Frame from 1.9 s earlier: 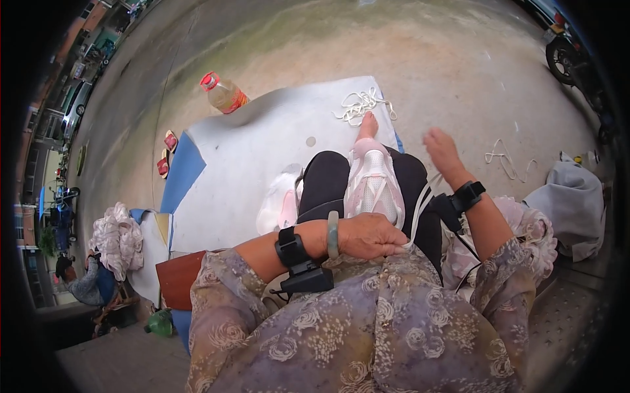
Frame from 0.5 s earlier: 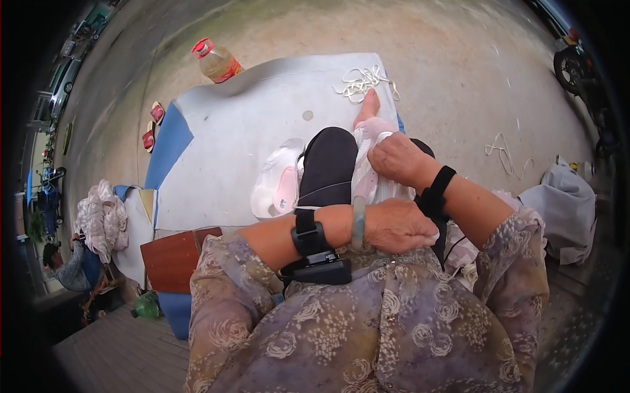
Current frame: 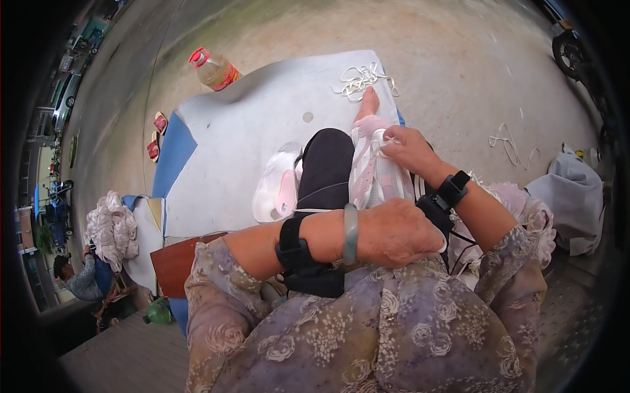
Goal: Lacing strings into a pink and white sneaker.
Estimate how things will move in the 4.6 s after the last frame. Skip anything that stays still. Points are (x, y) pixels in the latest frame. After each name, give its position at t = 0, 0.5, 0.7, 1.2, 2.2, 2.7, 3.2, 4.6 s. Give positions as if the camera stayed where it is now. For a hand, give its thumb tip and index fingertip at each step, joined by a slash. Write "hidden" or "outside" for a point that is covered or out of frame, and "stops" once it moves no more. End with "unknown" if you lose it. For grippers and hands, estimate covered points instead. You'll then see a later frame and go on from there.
white shoelace: (388, 157) (386, 161) (395, 160) (386, 161) (384, 165) (387, 166) (388, 198) (395, 189)
left hand: (428, 253)/(420, 246) (422, 253)/(415, 246) (425, 255)/(417, 247) (422, 256)/(415, 247) (445, 264)/(426, 259) (456, 271)/(431, 264) (452, 275)/(432, 270) (455, 289)/(458, 283)
right hand: (389, 147)/(389, 144) (389, 161)/(393, 157) (402, 157)/(403, 158) (394, 157)/(393, 152) (377, 148)/(395, 144) (383, 144)/(391, 146) (376, 163)/(376, 160) (379, 174)/(380, 173)

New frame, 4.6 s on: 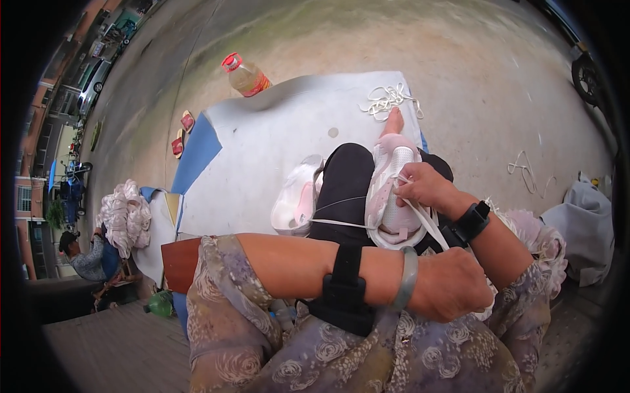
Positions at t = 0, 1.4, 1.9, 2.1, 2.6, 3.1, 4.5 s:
white shoelace: (413, 204) (414, 195) (400, 185) (398, 187) (406, 190) (408, 194) (400, 181)
left hand: (465, 306)/(468, 300) (465, 273)/(472, 264) (271, 182)/(273, 184) (309, 184)/(306, 180) (402, 194)/(379, 187) (406, 183)/(399, 179) (325, 197)/(331, 198)
right hand: (398, 190)/(400, 189) (396, 202)/(395, 200) (486, 223)/(486, 230) (460, 212)/(464, 208) (409, 205)/(421, 196) (409, 211)/(424, 207) (455, 202)/(450, 193)

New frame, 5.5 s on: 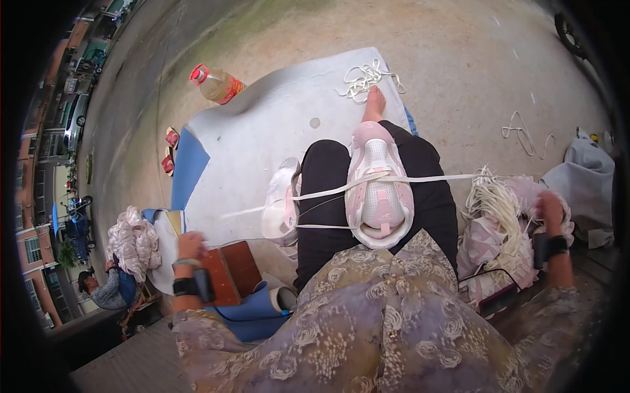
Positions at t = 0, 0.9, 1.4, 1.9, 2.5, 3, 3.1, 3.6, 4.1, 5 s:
left hand: (200, 239)/(203, 244) (347, 176)/(348, 186) (347, 182)/(346, 191) (350, 182)/(351, 190) (353, 174)/(349, 181) (365, 177)/(355, 170) (372, 187)/(359, 170) (365, 198)/(367, 178) (367, 197)/(367, 185) (350, 166)/(349, 162)
right hand: (541, 191)/(538, 196) (403, 177)/(404, 177) (397, 161)/(402, 162) (398, 171)/(402, 169) (395, 177)/(406, 176) (396, 177)/(398, 174) (390, 181)/(389, 178) (373, 185)/(376, 183) (491, 232)/(495, 233) (413, 202)/(414, 191)

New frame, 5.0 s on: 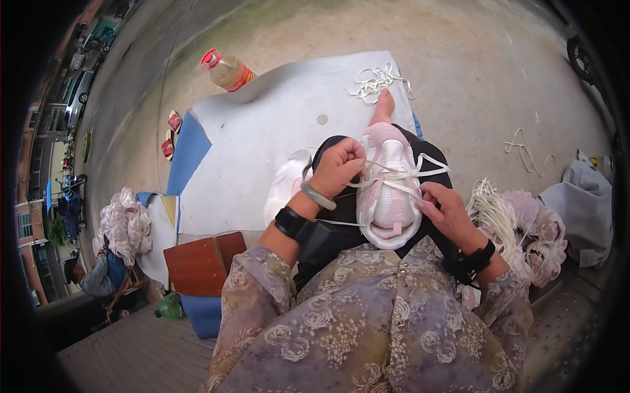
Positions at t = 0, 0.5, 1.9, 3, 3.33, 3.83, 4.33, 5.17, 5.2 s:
white shoelace: (391, 177) (391, 175) (412, 182) (394, 181) stops
left hand: (365, 163)/(364, 159) (352, 150)/(362, 146) (403, 187)/(398, 184) (362, 187)/(362, 182) (375, 189)/(368, 187) (380, 192)/(373, 190) (368, 200)/(362, 200) (345, 187)/(335, 190) (344, 184)/(334, 187)
right hand: (422, 205)/(423, 195) (459, 213)/(460, 212) (414, 200)/(414, 183) (417, 189)/(417, 178) (412, 177)/(411, 171) (406, 177)/(414, 184) (404, 174)/(409, 173) (411, 215)/(419, 200) (412, 216)/(419, 201)

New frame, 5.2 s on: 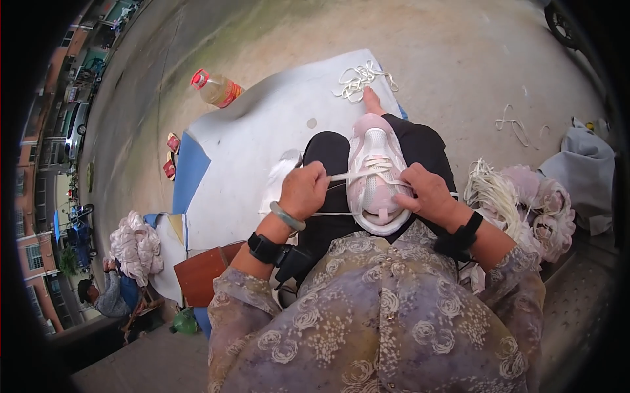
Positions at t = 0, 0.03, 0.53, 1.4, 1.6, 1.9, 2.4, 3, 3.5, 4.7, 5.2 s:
left hand: (329, 179)/(321, 183) (328, 176)/(319, 180) (323, 194)/(319, 194) (186, 210)/(191, 219) (282, 198)/(286, 216) (355, 161)/(357, 176) (348, 163)/(347, 177) (345, 171)/(344, 173) (345, 169)/(347, 169) (360, 169)/(356, 173) (365, 172)/(358, 171)
right hand: (399, 198)/(404, 182) (399, 199)/(405, 184) (428, 182)/(428, 181) (555, 182)/(557, 175) (456, 178)/(455, 183) (405, 176)/(400, 180) (400, 168)/(401, 170) (402, 167)/(406, 170) (400, 172)/(405, 171) (391, 172)/(392, 167) (376, 182)/(378, 179)

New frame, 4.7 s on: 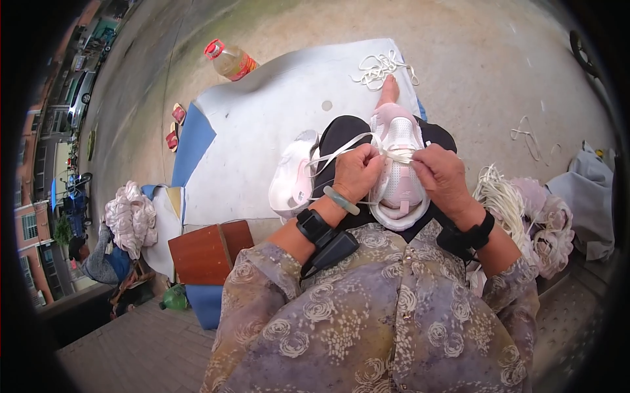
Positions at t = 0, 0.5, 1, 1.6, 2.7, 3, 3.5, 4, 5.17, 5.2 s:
white shoelace: (396, 154) (392, 154) (388, 157) (376, 157) (425, 168) (421, 166) (409, 159) (398, 156) stops
left hand: (382, 158)/(376, 161) (387, 161)/(379, 160) (383, 181)/(385, 163) (371, 174)/(381, 154) (431, 189)/(428, 187) (419, 188)/(421, 190) (398, 173)/(398, 168) (380, 179)/(383, 170) (390, 176)/(393, 171) (389, 176)/(392, 171)
right hand: (416, 166)/(417, 161) (397, 173)/(400, 171) (393, 168)/(397, 169) (385, 167)/(387, 166) (460, 199)/(465, 207) (447, 194)/(448, 197) (424, 185)/(426, 174) (417, 185)/(414, 173) stops

